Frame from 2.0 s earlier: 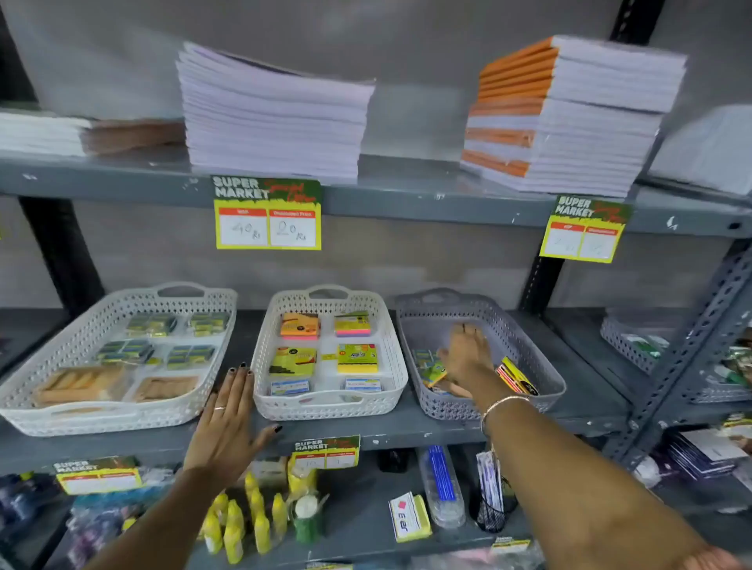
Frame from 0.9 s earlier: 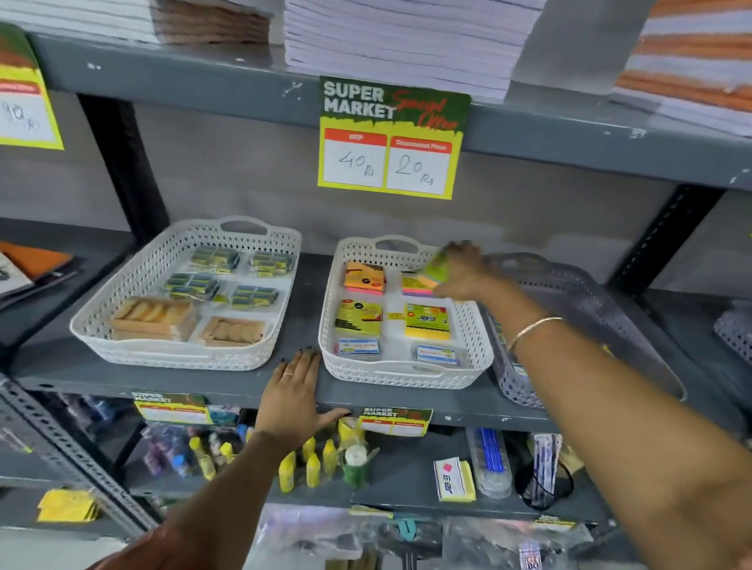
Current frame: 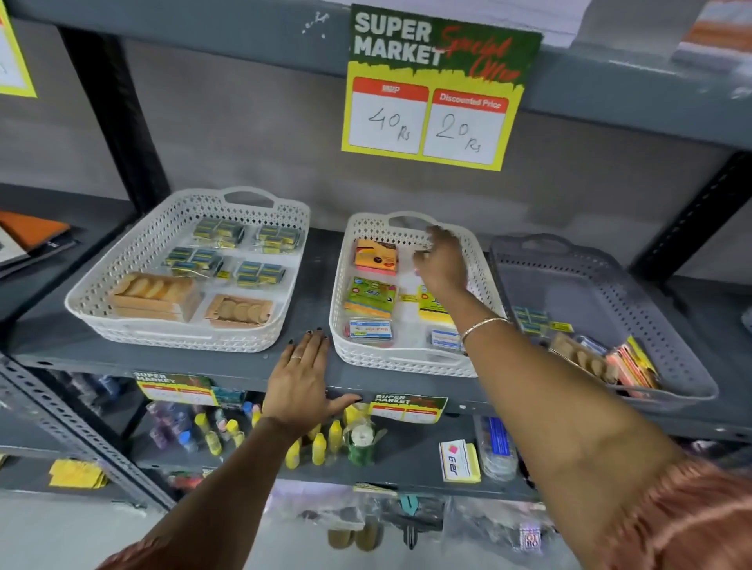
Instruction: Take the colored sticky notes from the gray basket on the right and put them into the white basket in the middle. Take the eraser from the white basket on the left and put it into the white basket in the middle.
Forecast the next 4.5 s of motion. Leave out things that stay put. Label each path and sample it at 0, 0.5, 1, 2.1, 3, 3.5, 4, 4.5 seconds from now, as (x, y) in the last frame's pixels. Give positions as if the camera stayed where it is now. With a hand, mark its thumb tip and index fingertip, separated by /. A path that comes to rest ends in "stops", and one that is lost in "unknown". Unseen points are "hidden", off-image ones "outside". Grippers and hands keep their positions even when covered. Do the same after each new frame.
tan pack of wooden pieces: (580, 356) (562, 356) (436, 241) (241, 304) stops
clear box with blue label: hidden hidden hidden hidden (560, 331) (459, 343) (470, 342) (470, 342)
left hand: (360, 392)/(323, 332) (367, 392)/(325, 336) (303, 375)/(269, 327) (270, 367)/(235, 302) (346, 390)/(308, 335) stops
right hand: (417, 252)/(428, 231) (547, 347)/(547, 340) (438, 244)/(443, 239) (314, 238)/(330, 216) (540, 330)/(541, 326) (453, 341)/(453, 322) (575, 312)/(592, 293) (618, 374)/(632, 353)

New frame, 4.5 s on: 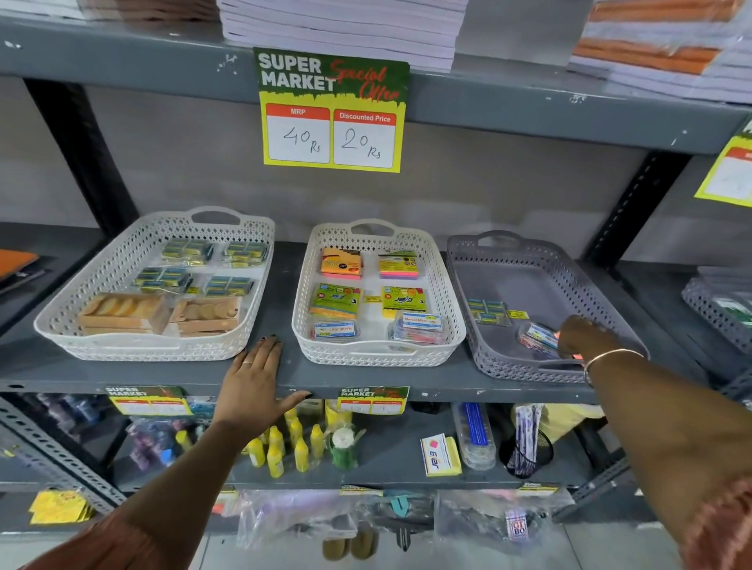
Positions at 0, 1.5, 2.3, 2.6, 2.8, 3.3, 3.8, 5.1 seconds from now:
orange and yellow sticky note pack: (578, 354) (401, 295) stops
clear box with blue label: (538, 338) hidden (450, 251) (334, 305) (326, 319) (334, 321) stops
green and blue eraser pack: (486, 311) (486, 311) (486, 311) (486, 311) (486, 311) hidden hidden (208, 272)
left hand: (312, 386)/(273, 344) (311, 382)/(274, 347) (312, 387)/(274, 339) (309, 388)/(276, 339) (309, 387)/(276, 337) (309, 387)/(276, 337) (310, 386)/(275, 336) (190, 361)/(149, 313)
right hand: (567, 352)/(579, 331) (464, 262)/(467, 249) (448, 263)/(468, 246) (338, 319)/(344, 296) (334, 330)/(334, 305) (457, 259)/(454, 243) (479, 307)/(478, 297) (219, 292)/(228, 263)

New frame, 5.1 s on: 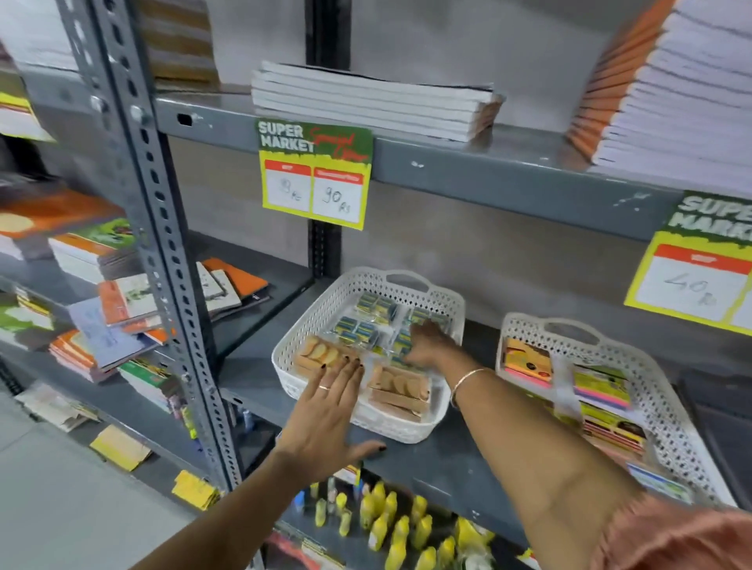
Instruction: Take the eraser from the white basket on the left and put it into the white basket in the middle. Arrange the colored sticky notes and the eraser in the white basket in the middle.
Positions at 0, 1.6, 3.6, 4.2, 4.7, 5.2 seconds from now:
green sticky note pack: (523, 403) (523, 403) (553, 402) (536, 402) stops
clear box with blue label: (658, 484) (658, 484) (658, 484) (626, 482) (626, 484) (634, 486)
clear box with blue label: (536, 445) (536, 445) (536, 445) (545, 450) (547, 452) (558, 457)
green and blue eraser pack: (403, 341) (401, 348) (417, 354) stops
left hand: (385, 440)/(353, 372) (349, 351)/(363, 321) (576, 424)/(551, 405) (527, 461)/(532, 425) (522, 464)/(534, 430) (557, 474)/(555, 428)
right hand: (403, 360)/(413, 331) (413, 367)/(409, 340) (599, 444)/(614, 450) (629, 500)/(597, 450) (629, 497)/(594, 448) (610, 490)/(602, 426)

